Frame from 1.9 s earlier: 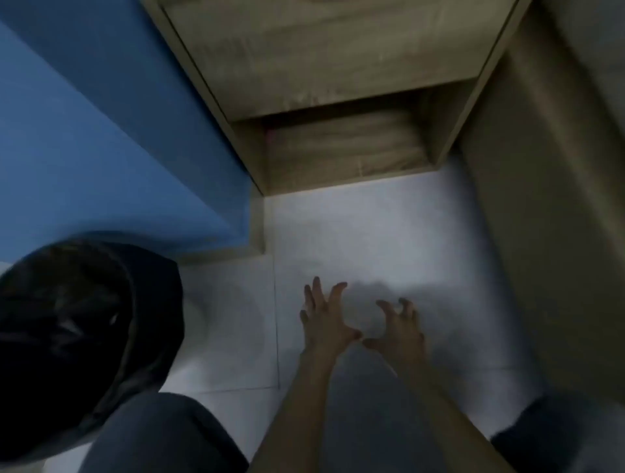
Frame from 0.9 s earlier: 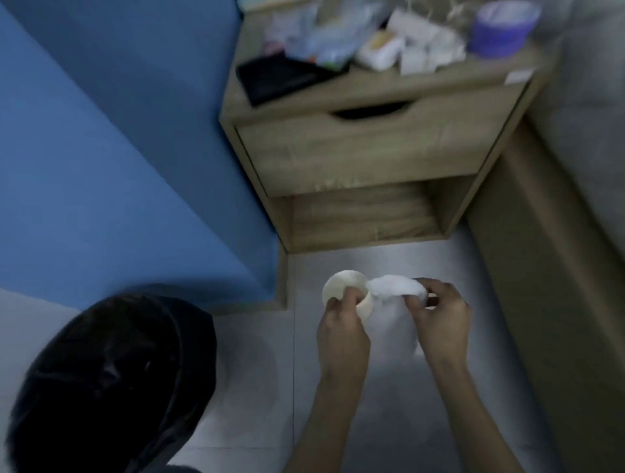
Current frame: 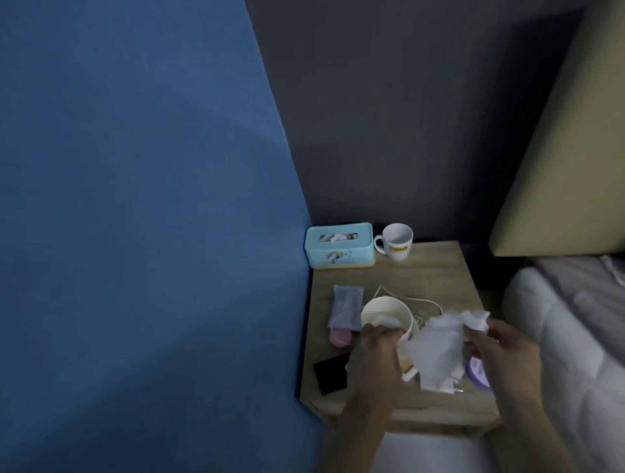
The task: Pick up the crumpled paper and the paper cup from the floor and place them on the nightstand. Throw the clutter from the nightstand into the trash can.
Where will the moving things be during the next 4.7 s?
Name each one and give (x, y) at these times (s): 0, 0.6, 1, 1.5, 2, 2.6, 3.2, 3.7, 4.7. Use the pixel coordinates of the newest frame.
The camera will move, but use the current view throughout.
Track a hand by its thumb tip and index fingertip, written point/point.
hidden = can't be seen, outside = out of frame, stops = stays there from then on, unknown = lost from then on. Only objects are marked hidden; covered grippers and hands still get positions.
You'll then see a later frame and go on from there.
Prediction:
white paper cup: (387, 321) (415, 273) (407, 271) stops
crumpled white paper: (439, 343) (455, 278) (442, 273) (451, 269) (448, 279) stops
left hand: (396, 348)/(414, 339) (422, 280)/(426, 273) (419, 281)/(423, 274) (412, 277)/(413, 263) (418, 287)/(415, 267) (394, 341)/(387, 317) (396, 405)/(376, 373) outside outside
right hand: (469, 320)/(470, 321) (471, 270)/(468, 272) (441, 270)/(445, 251) (428, 285)/(436, 270) (432, 304)/(438, 281) (424, 346)/(415, 339) (414, 414)/(392, 379) (402, 445)/(380, 417) outside

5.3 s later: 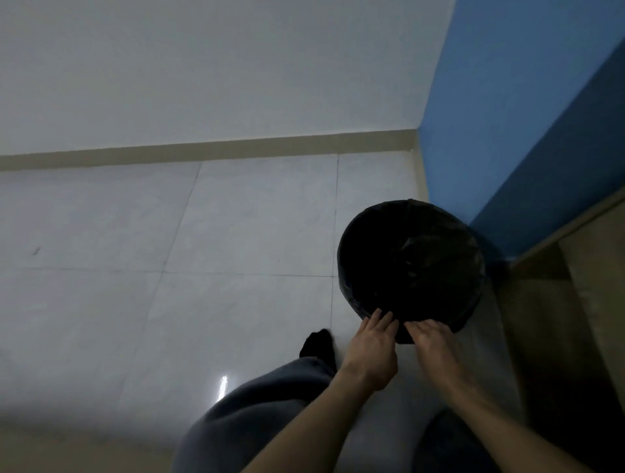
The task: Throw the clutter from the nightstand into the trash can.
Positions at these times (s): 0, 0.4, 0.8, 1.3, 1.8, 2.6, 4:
crumpled white paper: outside outside outside outside outside hidden (529, 400)
trash can with black liner: (411, 270) (431, 340) (450, 330) stops
left hand: (391, 341)/(396, 307) (449, 427)/(452, 380) outside outside outside outside (468, 306)/(460, 283)
right hand: (422, 373)/(411, 341) (441, 398)/(433, 368) outside unknown

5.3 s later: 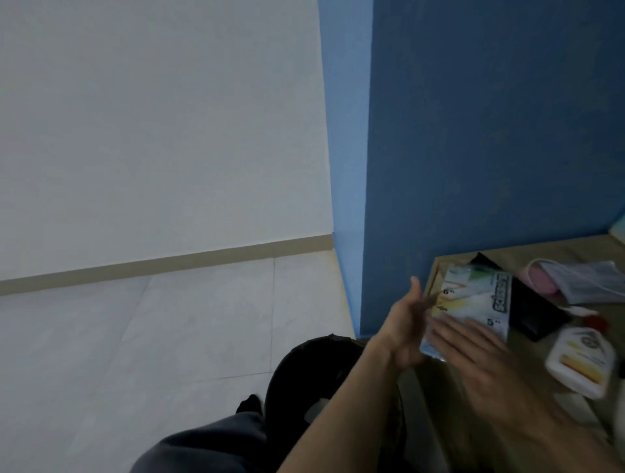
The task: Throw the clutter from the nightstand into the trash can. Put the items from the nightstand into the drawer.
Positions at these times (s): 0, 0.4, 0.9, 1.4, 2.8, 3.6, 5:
trash can with black liner: (327, 395) (327, 395) (337, 412) (334, 412) (298, 280) (309, 288) (309, 288)
scissors blister package: (471, 307) (386, 326) (330, 393) (291, 289) stops
wooden nightstand drawer: (459, 410) (459, 410) (459, 410) (459, 410) hidden (538, 412) (544, 423)
left hand: (423, 287)/(457, 305) (355, 333)/(365, 324) (300, 396)/(308, 391) (318, 422)/(313, 406) (296, 314)/(301, 288) (551, 428)/(495, 375) (514, 406)/(473, 341)
right hand: (451, 361)/(423, 327) (402, 348)/(397, 329) (377, 416)/(388, 388) (374, 418)/(388, 387) (320, 312)/(312, 285) (557, 444)/(562, 404) (550, 436)/(572, 387)

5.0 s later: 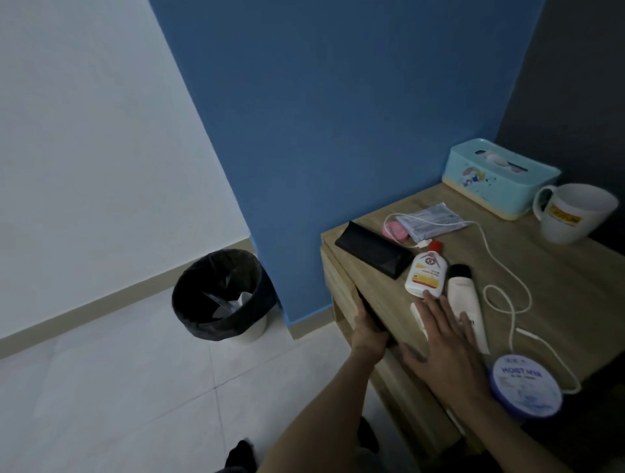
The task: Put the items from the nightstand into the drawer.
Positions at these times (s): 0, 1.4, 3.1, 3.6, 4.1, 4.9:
wooden nightstand drawer: (371, 336) (339, 342) stops
black glasses case: (374, 250) (385, 255) (358, 262) (364, 261) (366, 249) (331, 314)
white charging cable: (508, 300) (481, 241) hidden (496, 279) (496, 278) (501, 282)
white glue bottle with red cap: (427, 272) (427, 272) (427, 272) (427, 272) (427, 272) (413, 269)
left hand: (390, 335)/(357, 295) (386, 263)/(379, 220) (362, 273)/(351, 244) (366, 273)/(354, 245) (372, 262)/(354, 241) (345, 310)/(313, 305)
right hand: (404, 346)/(418, 306) (427, 231)/(432, 209) unknown

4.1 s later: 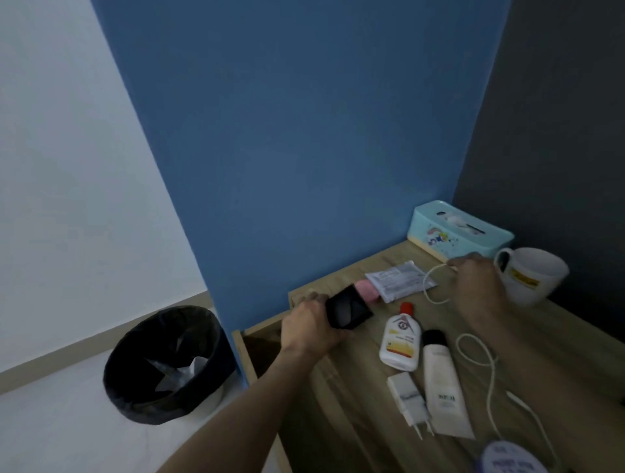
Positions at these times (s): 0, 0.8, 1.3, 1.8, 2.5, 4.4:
black glasses case: (342, 310) (302, 386) (263, 385) (270, 384) (275, 400) (275, 400)
white glue bottle with red cap: (400, 339) (392, 333) (296, 374) (294, 373) (309, 377) (309, 377)
white tube with black cap: (444, 385) (444, 385) (444, 385) (447, 376) (450, 365) outside
white charger plug: (408, 400) (408, 400) (408, 400) (408, 400) (390, 383) hidden
left hand: (350, 328)/(330, 303) (319, 383)/(282, 376) (277, 390)/(240, 367) (289, 380)/(260, 365) (400, 381)/(393, 349) (326, 428)/(311, 397)
right hand: (462, 278)/(452, 267) (382, 347)/(379, 317) (288, 394)/(279, 358) (275, 387)/(276, 362) (404, 383)/(411, 348) (335, 442)/(330, 405)

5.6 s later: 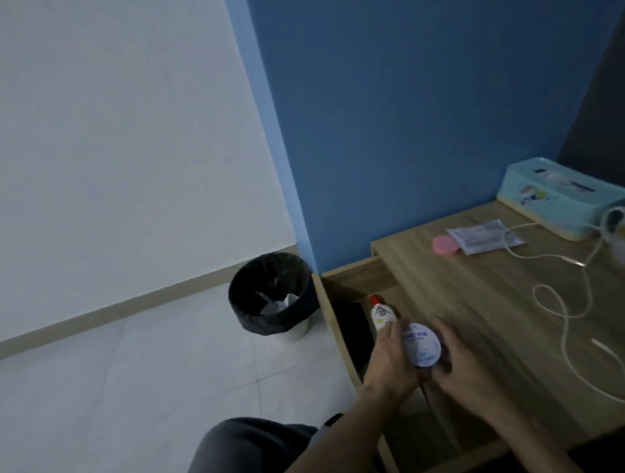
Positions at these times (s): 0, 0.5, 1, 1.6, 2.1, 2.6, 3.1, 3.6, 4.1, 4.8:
round purple jar: (420, 345) (397, 406) (387, 420) (387, 420) (387, 420) (387, 420) (387, 420) (387, 420) (387, 420) hidden
small round pink container: (445, 245) (445, 245) (445, 245) (445, 245) (443, 245) (414, 296) (385, 344) hidden hidden (410, 381)
pale lavender flat packet: (485, 237) (485, 237) (485, 237) (485, 237) (476, 234) (449, 267) (428, 310) (401, 364) (408, 361) (446, 367)
left hand: (447, 362)/(406, 316) (399, 390)/(379, 337) (401, 380)/(382, 337) (450, 268)/(425, 243) (449, 255)/(437, 237) (431, 304)/(416, 276) (404, 351)/(377, 331) (381, 363)/(365, 348) (390, 357)/(375, 339) (546, 355)/(506, 326)
right hand: (428, 366)/(429, 324) (406, 413)/(411, 396) (391, 382)/(386, 373) (472, 267)/(489, 254) (455, 264)/(470, 244) (427, 288)/(443, 275) (429, 364)/(418, 307) (390, 379)/(385, 343) (381, 384)/(384, 336) (563, 346)/(582, 330)

